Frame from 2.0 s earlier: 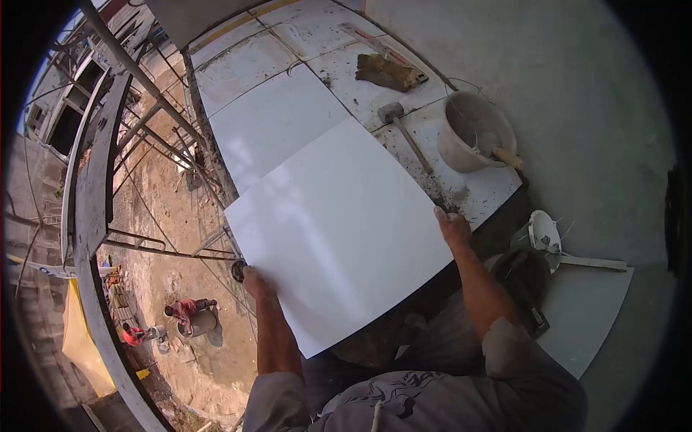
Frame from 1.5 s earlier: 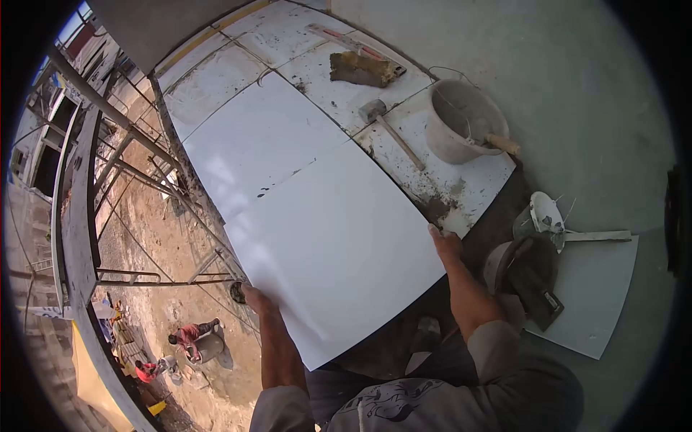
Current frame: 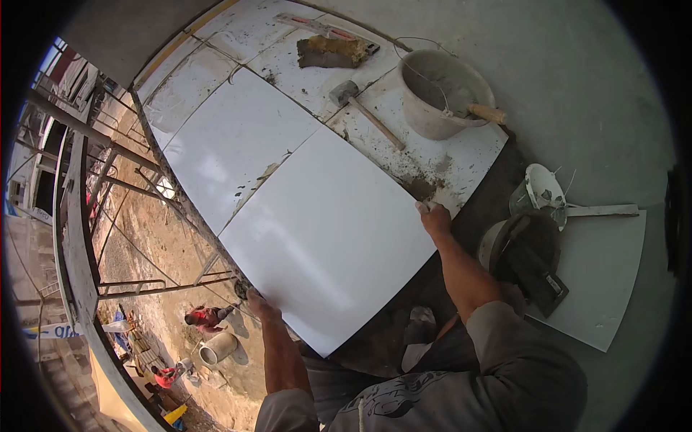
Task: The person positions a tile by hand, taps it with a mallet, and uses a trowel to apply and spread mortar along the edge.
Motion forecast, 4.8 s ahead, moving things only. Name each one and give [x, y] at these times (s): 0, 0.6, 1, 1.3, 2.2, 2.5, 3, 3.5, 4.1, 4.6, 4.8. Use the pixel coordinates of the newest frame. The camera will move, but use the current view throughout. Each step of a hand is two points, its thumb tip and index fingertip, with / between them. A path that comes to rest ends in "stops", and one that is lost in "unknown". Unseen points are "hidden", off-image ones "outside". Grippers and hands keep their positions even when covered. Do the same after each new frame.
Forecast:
rubber mallet with wooden handle: [355, 103] [355, 103] [355, 103] [354, 102] [357, 96] [358, 171] [361, 171] [398, 135] [430, 110] [461, 68] [357, 177]
left hand: [252, 287]/[259, 284] [249, 285]/[259, 283] [227, 244]/[229, 240] [282, 226]/[261, 218] [344, 226]/[307, 201] [346, 227]/[308, 201] unknown
right hand: [416, 204]/[426, 207] [416, 211]/[425, 213] [415, 141]/[419, 143] [389, 144]/[394, 146] [367, 114]/[375, 124] [366, 179]/[378, 187] [367, 181]/[376, 188] [376, 154]/[372, 162] [380, 136]/[373, 155] [400, 117]/[379, 129] [383, 198]/[392, 202]

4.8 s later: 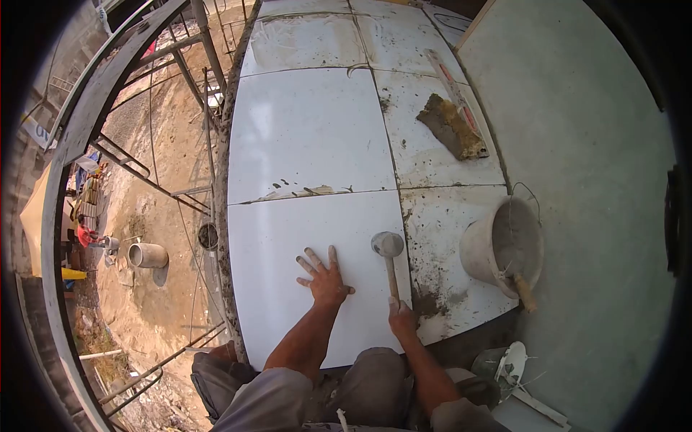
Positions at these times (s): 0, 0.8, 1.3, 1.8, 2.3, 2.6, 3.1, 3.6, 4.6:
rubber mallet with wooden handle: [389, 260] [472, 210] [328, 252] [324, 247] [591, 337] [423, 258] [410, 281] [446, 275] [404, 253]
right hand: [400, 302]/[403, 307] [438, 278]/[419, 290] [349, 283]/[357, 289] [340, 278]/[349, 283] [498, 335]/[461, 307] [411, 300]/[399, 313] [407, 318]/[396, 334] [408, 302]/[402, 307] [347, 278]/[338, 279]

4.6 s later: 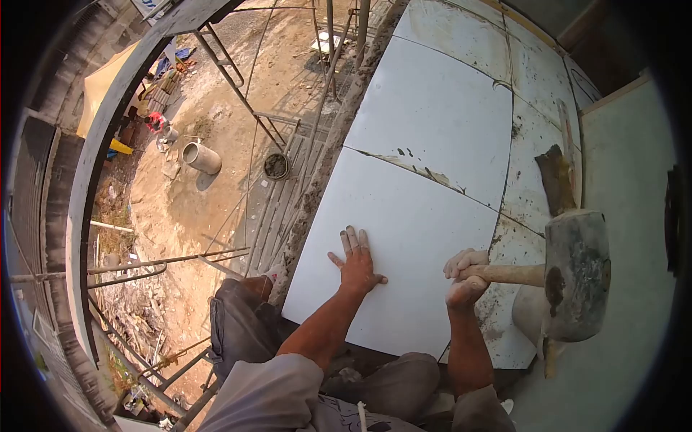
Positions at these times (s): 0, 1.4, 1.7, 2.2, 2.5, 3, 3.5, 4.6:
rubber mallet with wooden handle: [543, 275] [505, 258] [448, 206] [499, 367] [479, 323] [491, 385] [480, 318] [403, 245]
right hand: [483, 275]/[460, 272] [442, 269]/[434, 262] [450, 270]/[444, 280] [475, 366]/[461, 364] [459, 351]/[445, 358] [454, 410]/[436, 413] [456, 330]/[440, 338] [453, 259]/[469, 259]

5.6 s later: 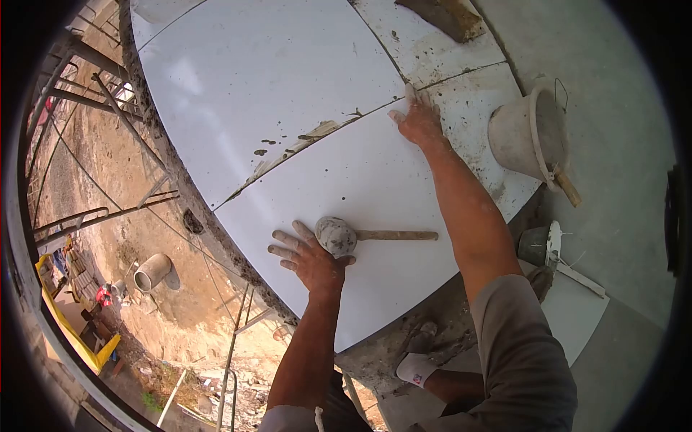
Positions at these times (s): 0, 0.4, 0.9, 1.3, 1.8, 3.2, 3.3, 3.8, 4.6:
rubber mallet with wooden handle: [357, 234] [357, 234] [357, 234] [357, 234] [348, 236] [416, 316] [399, 307] [406, 319] [457, 314]

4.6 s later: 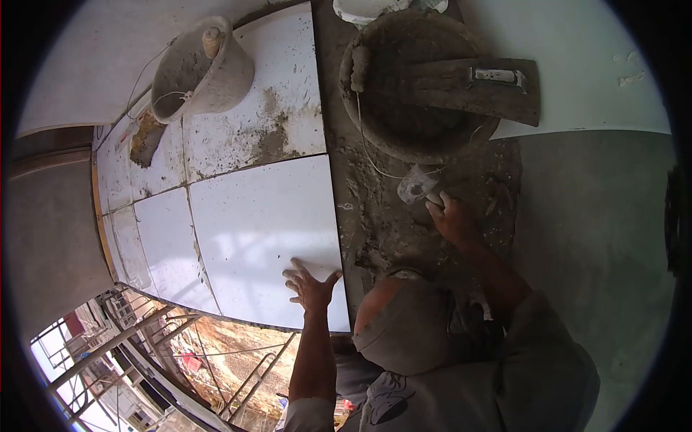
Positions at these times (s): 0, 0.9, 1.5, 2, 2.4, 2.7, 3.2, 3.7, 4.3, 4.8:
rubber mallet with wooden handle: [424, 191] [422, 171] [458, 230] [485, 237] [443, 253] [432, 247] [428, 216] [422, 194] [416, 169] [414, 182]
left hand: [341, 275]/[292, 261] [344, 276]/[299, 259] [314, 276]/[277, 267] [312, 277]/[270, 264] [313, 277]/[270, 265] [312, 276]/[269, 264] [313, 277]/[270, 264] [315, 259]/[278, 249] [316, 247]/[283, 232] [321, 247]/[283, 234]
right hand: [429, 204]/[439, 199] [415, 192]/[408, 170] [453, 222]/[459, 186] [498, 228]/[500, 202] [446, 251]/[451, 231] [435, 249]/[443, 226] [433, 212]/[444, 195] [427, 191]/[439, 173] [422, 169]/[438, 155] [416, 185]/[432, 162]

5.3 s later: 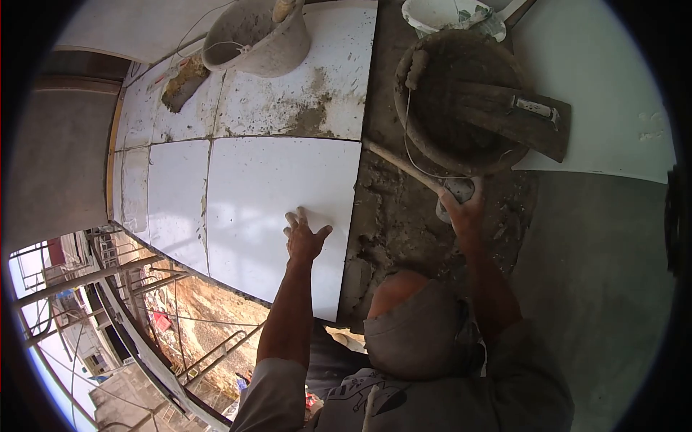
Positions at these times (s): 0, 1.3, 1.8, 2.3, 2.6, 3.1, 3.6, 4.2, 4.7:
rubber mallet with wooden handle: [441, 191] [491, 215] stops
flat rectangular mortar trowel: [514, 114] [514, 114] [514, 114] [514, 114] [514, 114] [514, 114] [514, 114] [506, 112] [460, 134]
left hand: [328, 234]/[298, 211] [310, 248]/[283, 235] [314, 245]/[286, 232] [311, 244]/[284, 232] [311, 244]/[286, 233] [298, 237]/[275, 230] [288, 246]/[267, 242] [282, 243]/[262, 241] [265, 209]/[235, 207]
right hand: [444, 190]/[463, 175] [450, 90]/[449, 87] [446, 78]/[439, 66] [443, 46]/[449, 49] [402, 113]/[400, 119] [473, 259]/[485, 260] [477, 253]/[490, 251] [513, 109]/[512, 90] [484, 148]/[504, 149]

